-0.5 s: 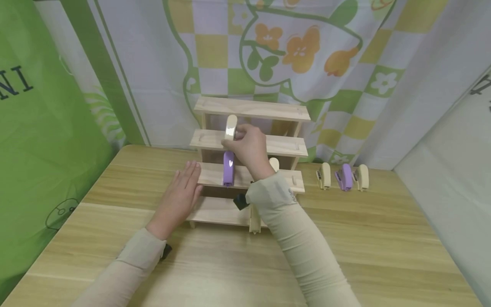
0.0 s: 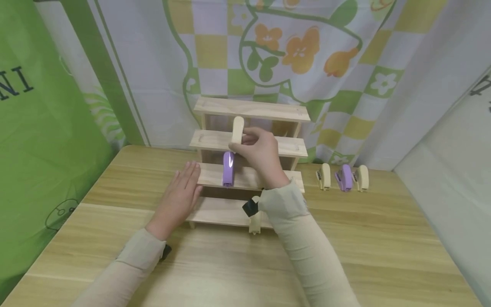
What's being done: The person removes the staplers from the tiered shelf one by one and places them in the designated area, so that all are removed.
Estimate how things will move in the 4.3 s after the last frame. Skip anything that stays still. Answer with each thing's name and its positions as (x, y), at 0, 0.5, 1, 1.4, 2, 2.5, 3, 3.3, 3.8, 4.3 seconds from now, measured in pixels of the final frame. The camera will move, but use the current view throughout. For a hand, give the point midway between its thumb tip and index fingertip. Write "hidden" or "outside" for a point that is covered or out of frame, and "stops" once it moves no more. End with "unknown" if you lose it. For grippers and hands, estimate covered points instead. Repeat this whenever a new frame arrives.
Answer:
cream mini stapler: (238, 131) (254, 136) (278, 141) (302, 147) (327, 164) (341, 176) (357, 185) (365, 190) (367, 196) (368, 198)
right hand: (239, 138) (255, 145) (280, 149) (302, 154) (328, 169) (343, 179) (359, 188) (366, 194) (369, 199) (371, 201)

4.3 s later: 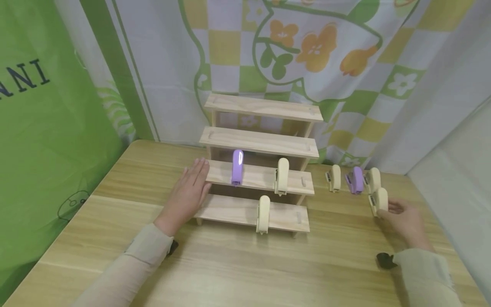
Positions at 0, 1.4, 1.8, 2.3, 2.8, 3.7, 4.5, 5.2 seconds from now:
cream mini stapler: (282, 176) (282, 176) (282, 176) (282, 176) (282, 176) (283, 175) (285, 176) (300, 178)
right hand: (382, 205) (371, 179) (341, 178) (309, 178) (291, 181) (286, 181) (289, 183) (306, 185)

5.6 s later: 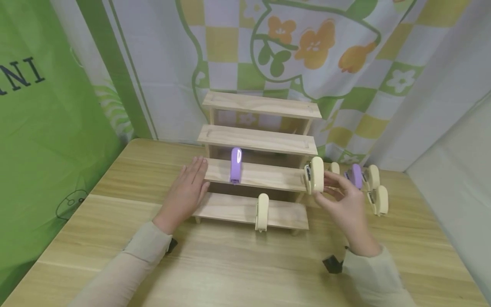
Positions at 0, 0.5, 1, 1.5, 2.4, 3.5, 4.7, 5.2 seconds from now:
cream mini stapler: (315, 176) (336, 178) (351, 185) (359, 194) (362, 203) stops
right hand: (320, 183) (340, 186) (356, 190) (363, 198) (366, 207) (368, 206) (328, 189) (287, 190)

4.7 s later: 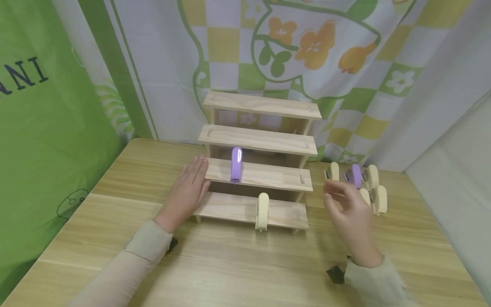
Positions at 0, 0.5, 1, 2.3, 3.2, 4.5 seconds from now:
purple mini stapler: (236, 165) (236, 165) (236, 165) (236, 164) (235, 164) (259, 163)
right hand: (328, 188) (287, 190) (260, 181) (241, 169) (238, 167) (263, 170)

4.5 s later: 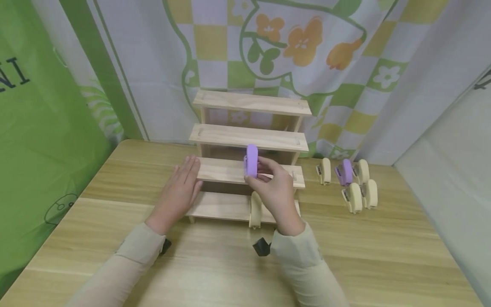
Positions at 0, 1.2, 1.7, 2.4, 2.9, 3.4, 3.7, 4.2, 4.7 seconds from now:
purple mini stapler: (251, 161) (304, 170) (320, 171) (327, 179) (330, 187) (330, 191) (329, 193) stops
right hand: (254, 168) (309, 177) (325, 177) (334, 184) (334, 190) (333, 194) stops

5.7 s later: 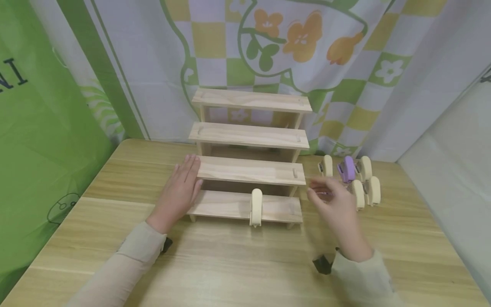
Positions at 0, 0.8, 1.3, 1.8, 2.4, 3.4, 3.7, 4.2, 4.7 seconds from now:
cream mini stapler: (256, 207) (256, 207) (256, 207) (256, 206) (257, 207) (289, 209) (304, 209) (320, 209) (326, 211)
right hand: (312, 184) (269, 209) (260, 210) (260, 210) (262, 211) (295, 213) (310, 214) (325, 214) (331, 215)

